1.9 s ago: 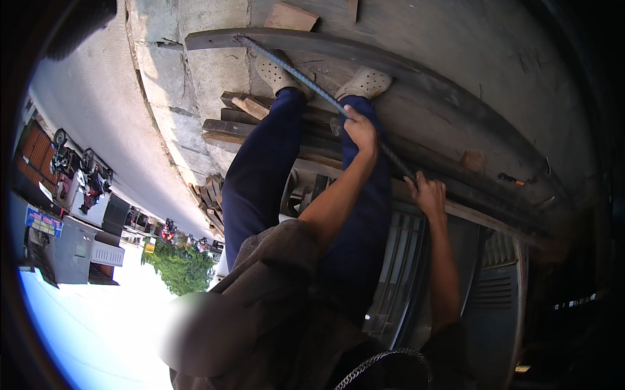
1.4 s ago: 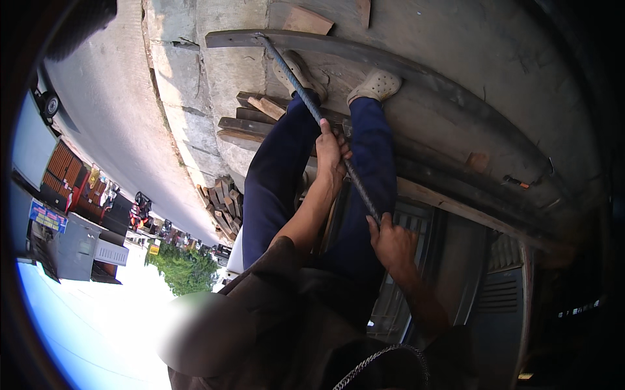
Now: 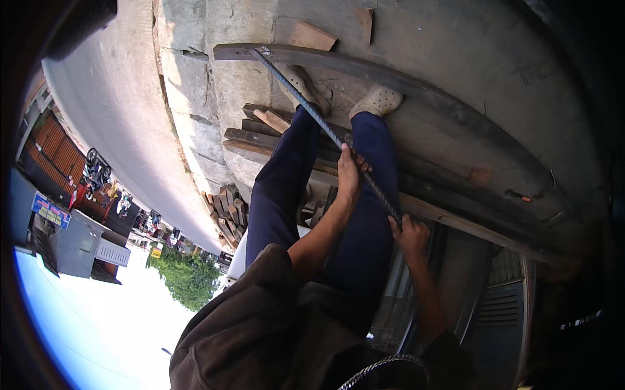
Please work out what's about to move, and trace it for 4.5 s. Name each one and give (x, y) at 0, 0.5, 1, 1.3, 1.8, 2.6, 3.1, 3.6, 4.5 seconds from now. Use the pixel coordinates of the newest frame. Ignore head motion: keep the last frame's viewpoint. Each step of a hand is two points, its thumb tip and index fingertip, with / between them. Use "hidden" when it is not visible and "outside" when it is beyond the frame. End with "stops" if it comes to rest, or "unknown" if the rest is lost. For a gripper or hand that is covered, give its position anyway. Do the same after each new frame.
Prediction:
blue-gray rebar crowbar: (332, 136) (284, 163) (240, 176) (202, 159) (200, 166) (222, 151) (220, 175) (236, 173) (228, 137)
left hand: (342, 144)/(355, 155) (269, 204)/(269, 210) (220, 273)/(227, 250) (160, 266)/(177, 244) (172, 294)/(181, 278) (202, 266)/(209, 276) (208, 304)/(220, 316) (217, 294)/(234, 307) (219, 272)/(224, 286)
right hand: (390, 219)/(403, 224) (303, 208)/(315, 196) (260, 125)/(255, 135) (240, 96)/(232, 107) (228, 115)/(225, 125) (250, 87)/(253, 92) (241, 128)/(252, 129) (254, 122)/(265, 124) (247, 77)/(262, 76)

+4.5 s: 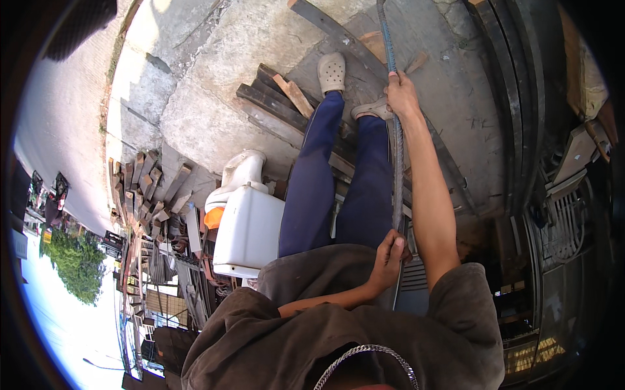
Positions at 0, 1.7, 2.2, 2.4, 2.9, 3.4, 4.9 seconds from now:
blue-gray rebar crowbar: (397, 127) (296, 120) (270, 84) (279, 72) (279, 56) (338, 66) (226, 28)
left hand: (400, 239)/(402, 249) (259, 251)/(261, 250) (168, 173)/(185, 140) (161, 136)/(192, 118) (163, 62)/(179, 74) (273, 79)/(236, 61) (142, 43)/(143, 37)
right hand: (389, 75)/(387, 77) (309, 74)/(298, 80) (293, 60)/(286, 61) (293, 53)/(286, 53) (342, 106)/(333, 102) (427, 206)/(420, 197) (221, 27)/(214, 33)

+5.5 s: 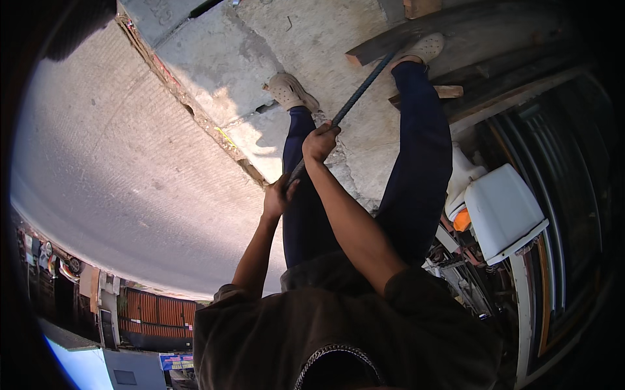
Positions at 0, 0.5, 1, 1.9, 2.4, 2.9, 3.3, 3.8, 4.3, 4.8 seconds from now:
blue-gray rebar crowbar: (340, 117) (372, 131) (410, 132) (346, 115) (333, 117) (325, 104) (327, 95) (325, 79) (367, 88) (450, 77)
left hand: (296, 182)/(289, 174) (337, 220)/(330, 209) (394, 257)/(383, 232) (295, 190)/(292, 184) (289, 175)/(288, 167) (277, 148)/(275, 144) (280, 134)/(274, 134) (269, 100)/(258, 104) (292, 152)/(279, 155) (432, 179)/(410, 185)
right hand: (329, 120)/(329, 128) (362, 136)/(356, 145) (404, 141)/(392, 150) (335, 118)/(328, 128) (329, 115)/(327, 120) (318, 103)/(318, 108) (315, 97)/(318, 103) (301, 79)/(307, 82) (363, 81)/(350, 93) (436, 67)/(430, 79)

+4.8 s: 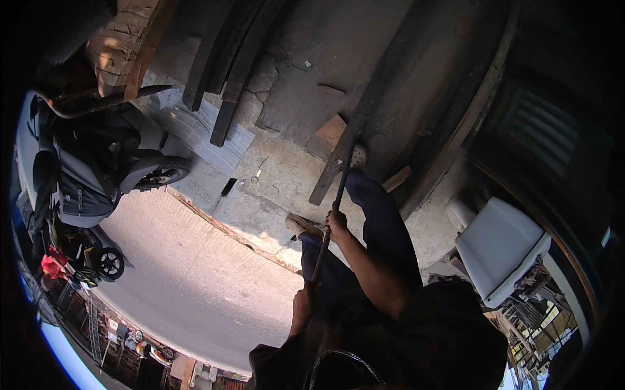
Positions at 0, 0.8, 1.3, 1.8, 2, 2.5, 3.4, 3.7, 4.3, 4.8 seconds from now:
blue-gray rebar crowbar: (335, 210) (432, 162) (443, 86) (441, 4) outside outside outside outside outside outside
left hand: (319, 285)/(313, 290) (183, 184)/(195, 193) unknown
right hand: (333, 201)/(329, 214) (430, 174)/(429, 183) (438, 116)/(431, 124) (463, 32)/(458, 38) (472, 8)/(467, 13) outside outside outside outside outside

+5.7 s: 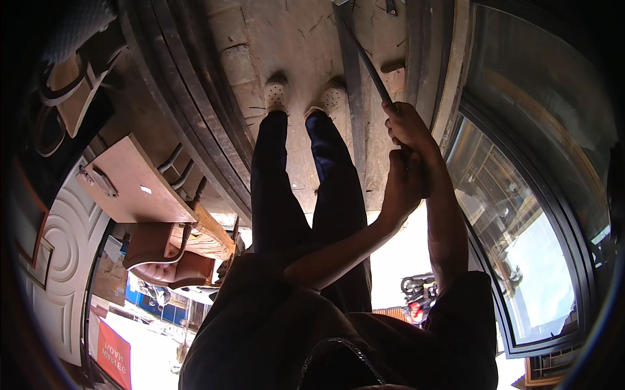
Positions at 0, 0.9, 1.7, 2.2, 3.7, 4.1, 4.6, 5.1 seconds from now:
blue-gray rebar crowbar: (383, 93) (367, 94) (351, 110) (362, 81) (347, 128) (356, 125) (359, 96) (350, 100)
left hand: (415, 157)/(413, 159) (383, 148)/(385, 149) (358, 171)/(356, 170) (382, 145)/(379, 144) (360, 193)/(357, 191) (374, 196)/(364, 187) (370, 148)/(371, 151) (366, 155)/(355, 151)
right hand: (382, 104)/(387, 117) (366, 99)/(362, 102) (350, 122)/(350, 115) (360, 89)/(361, 87) (349, 144)/(350, 136) (357, 140)/(358, 133) (359, 97)/(358, 93) (349, 110)/(351, 106)

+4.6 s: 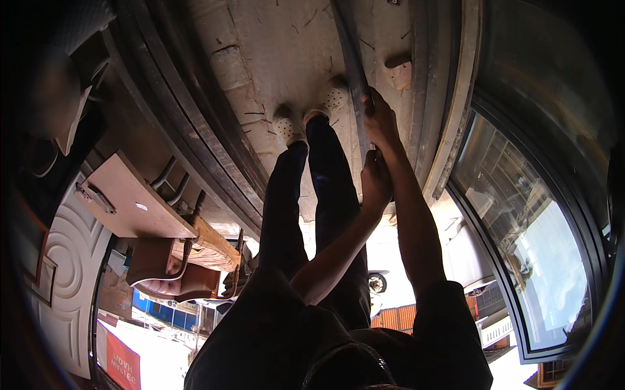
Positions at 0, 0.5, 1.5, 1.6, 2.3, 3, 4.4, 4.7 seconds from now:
blue-gray rebar crowbar: (366, 93) (356, 98) (366, 112) (366, 114) (385, 88) (381, 95) (363, 82) (380, 82)
left hand: (383, 154)/(384, 157) (377, 159)/(365, 155) (389, 185)/(382, 181) (390, 189)/(381, 185) (419, 151)/(408, 146) (407, 155)/(402, 148) (377, 146)/(364, 138) (400, 168)/(399, 162)
right hand: (366, 94)/(365, 88) (355, 109)/(358, 103) (369, 121)/(367, 120) (369, 126)/(367, 125) (386, 94)/(388, 93) (380, 100)/(386, 104) (360, 94)/(363, 100) (387, 94)/(385, 111)

